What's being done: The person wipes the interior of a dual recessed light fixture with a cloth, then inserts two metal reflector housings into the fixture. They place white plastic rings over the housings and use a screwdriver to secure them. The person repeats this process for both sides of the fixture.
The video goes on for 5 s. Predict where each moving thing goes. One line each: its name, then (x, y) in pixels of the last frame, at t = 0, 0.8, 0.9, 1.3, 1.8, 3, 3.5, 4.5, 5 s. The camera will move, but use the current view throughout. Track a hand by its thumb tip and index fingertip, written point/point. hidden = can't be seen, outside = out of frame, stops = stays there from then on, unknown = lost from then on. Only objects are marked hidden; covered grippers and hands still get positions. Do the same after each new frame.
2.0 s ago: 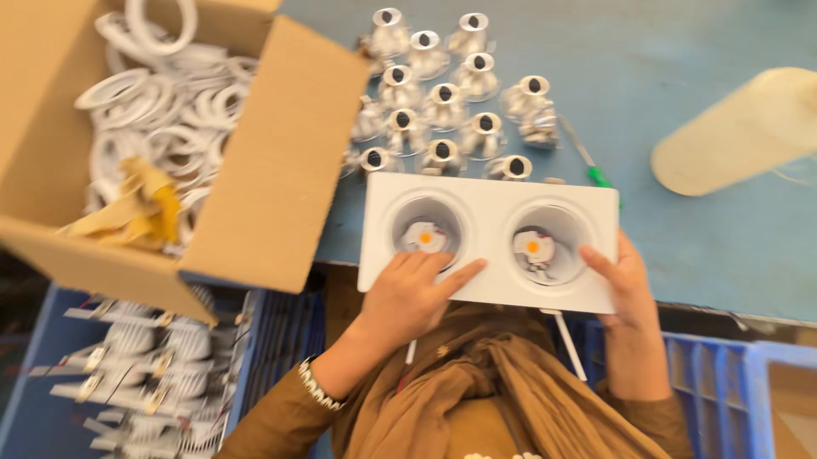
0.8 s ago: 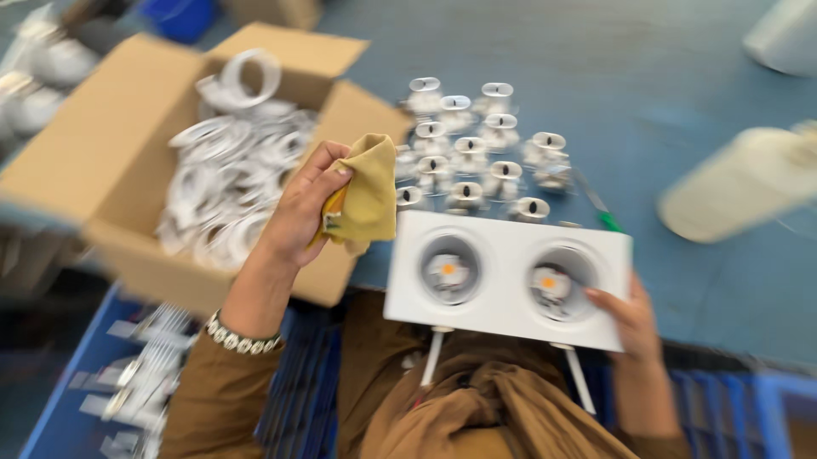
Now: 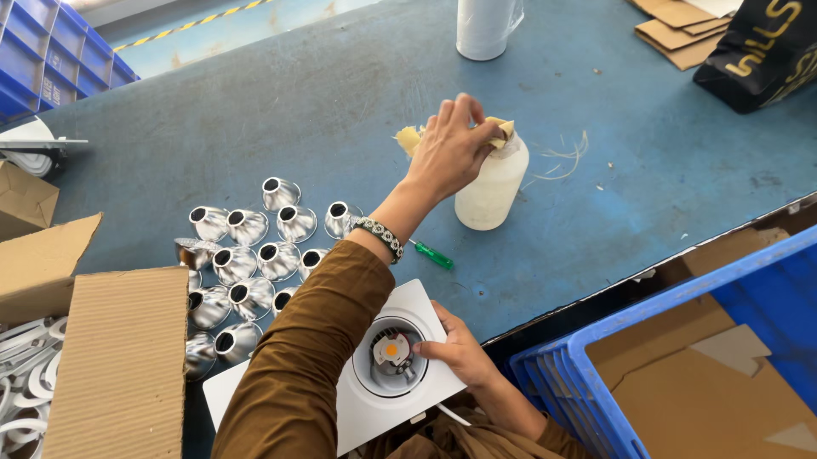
yellow cloth: (453, 135) (405, 162) (413, 170) (414, 143) (470, 152) (401, 339) (358, 340) (350, 329) (355, 324)
white plastic bottle: (492, 179) (458, 127) (466, 135) (464, 168) (476, 196) (490, 183) stops
left hand: (492, 149)/(496, 137) (409, 118)/(381, 130) (413, 126)/(390, 139) (463, 167)/(413, 124) (475, 158)/(479, 143) (391, 364)/(391, 357) (383, 362)/(384, 356) (376, 372)/(377, 374) (373, 368)/(375, 349)
right hand: (417, 349)/(407, 310) (414, 352)/(404, 309) (414, 351)/(404, 309) (417, 351)/(408, 309) (418, 353)/(409, 309) (427, 314)/(413, 303) stops

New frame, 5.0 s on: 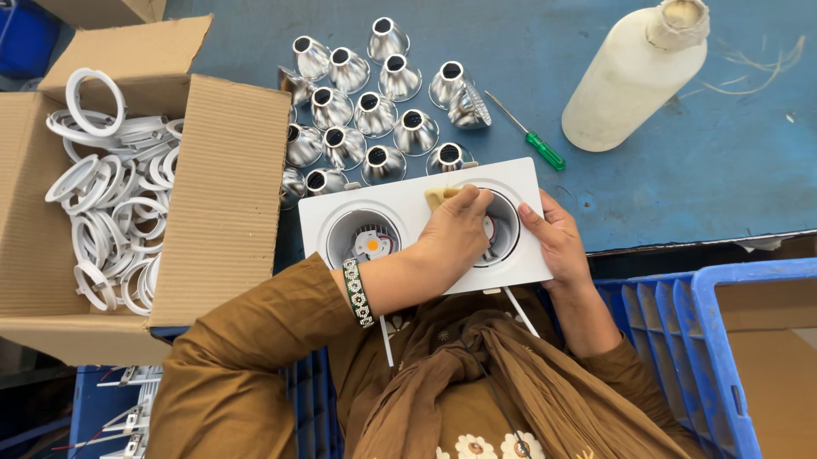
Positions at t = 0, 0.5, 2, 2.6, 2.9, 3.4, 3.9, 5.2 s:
yellow cloth: (440, 199) (416, 191) (415, 211) (397, 253) (305, 229) (299, 219) stops
left hand: (453, 244)/(457, 227) (461, 232)/(463, 226) (458, 260)/(459, 252) (389, 262)/(410, 236) (317, 232)/(309, 225) (355, 245)/(364, 237) stops

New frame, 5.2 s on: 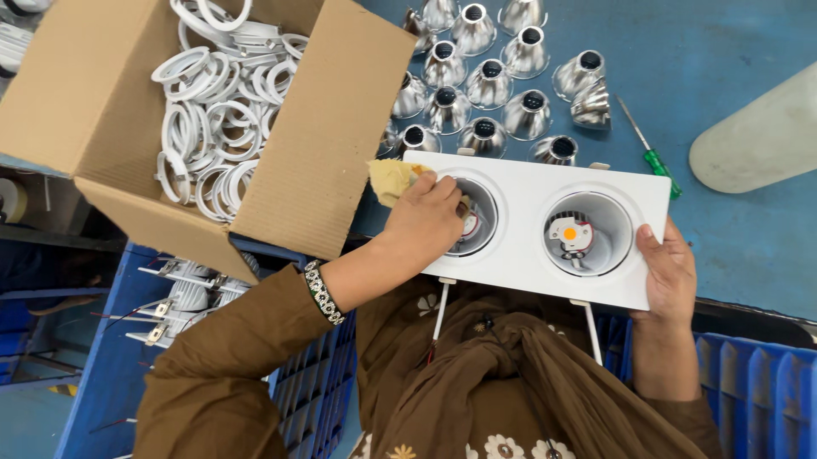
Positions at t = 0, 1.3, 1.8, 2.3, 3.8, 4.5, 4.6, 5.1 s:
yellow cloth: (396, 180) (405, 186) (386, 169) (392, 182) (404, 177) (224, 140) (235, 137) (232, 169)
left hand: (440, 225)/(442, 220) (440, 245)/(445, 244) (433, 212)/(435, 202) (434, 237)/(433, 234) (434, 231)/(433, 225) (204, 150)/(225, 136) (233, 158)/(230, 123) (204, 117)/(205, 141)

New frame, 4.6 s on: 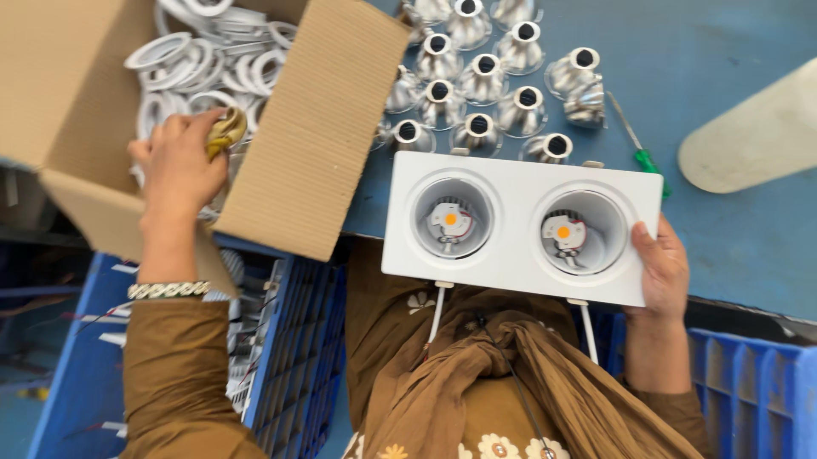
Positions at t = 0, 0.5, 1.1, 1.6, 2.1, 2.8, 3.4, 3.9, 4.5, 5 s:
yellow cloth: (226, 131) (226, 165) stops
shiny metal reflector cone: (476, 134) (476, 134) (481, 144) (486, 110) (580, 228) (575, 234) (573, 235) (571, 235) (568, 237) (565, 232)
left hand: (225, 154)/(221, 117) (199, 111)/(199, 137) (475, 157)/(502, 134) (494, 135)/(527, 82) (573, 262)/(578, 212) (568, 258)/(618, 232) (563, 257)/(573, 254) (565, 258)/(564, 258) (565, 248)/(580, 242) (567, 262)/(592, 240)
right hand: (639, 224)/(626, 199) (645, 223)/(628, 199) (644, 223)/(629, 199) (640, 226)/(625, 203) (662, 218)/(621, 199) (663, 219)/(625, 200) (658, 224)/(625, 203) (654, 223)/(624, 203) (620, 236)/(622, 206) (612, 237)/(619, 202)

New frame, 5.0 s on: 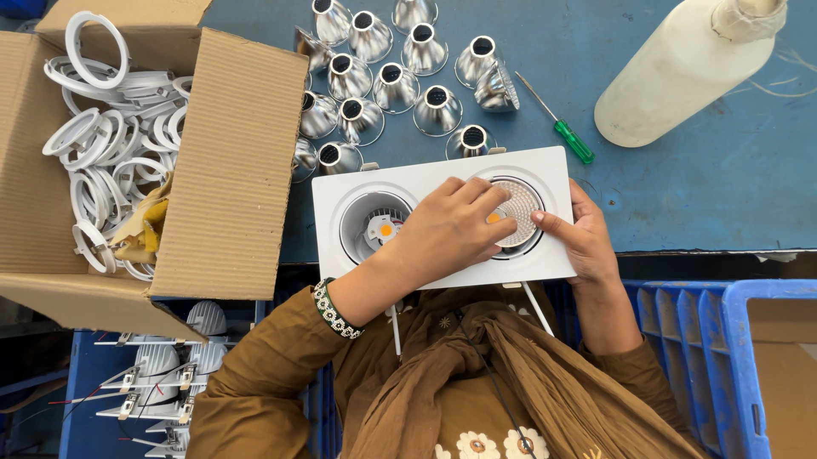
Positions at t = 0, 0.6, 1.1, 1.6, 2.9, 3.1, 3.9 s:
left hand: (491, 248)/(506, 224) (486, 232)/(492, 215) (480, 245)/(503, 214) (477, 228)/(504, 210) (488, 197)/(463, 159) stops
right hand: (536, 214)/(538, 178) (537, 215)/(540, 178) (537, 213)/(540, 180) (530, 216)/(536, 176) (491, 277)/(502, 238) (489, 279)/(498, 241) (486, 270)/(508, 232)

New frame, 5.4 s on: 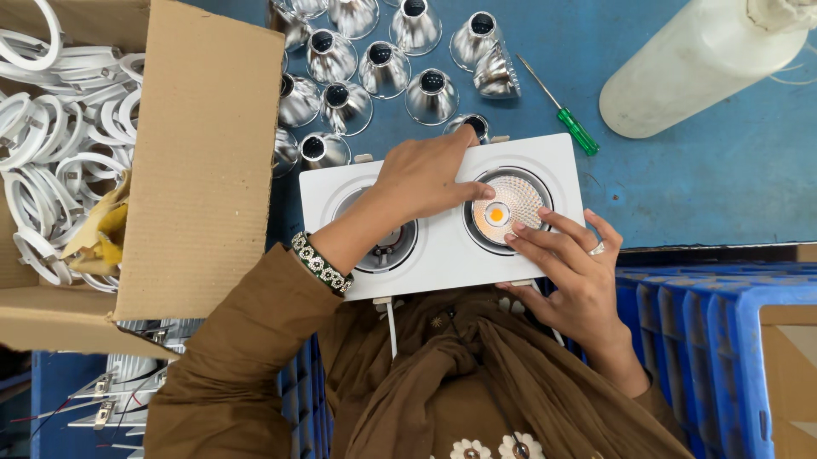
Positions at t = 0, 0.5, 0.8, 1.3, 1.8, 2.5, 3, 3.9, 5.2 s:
left hand: (491, 199)/(462, 155) (507, 188)/(463, 154) (518, 180)/(464, 151) (477, 188)/(460, 148) (477, 195)/(459, 157) (480, 191)/(458, 163) (480, 187)/(460, 157) (483, 190)/(463, 160) (508, 191)/(472, 155)
right hand: (501, 284)/(511, 238) (502, 278)/(500, 245) (506, 283)/(494, 246) (499, 282)/(506, 229) (497, 288)/(503, 234) (491, 264)/(499, 223) (497, 265)/(501, 226) (496, 265)/(502, 222) (490, 278)/(484, 237)

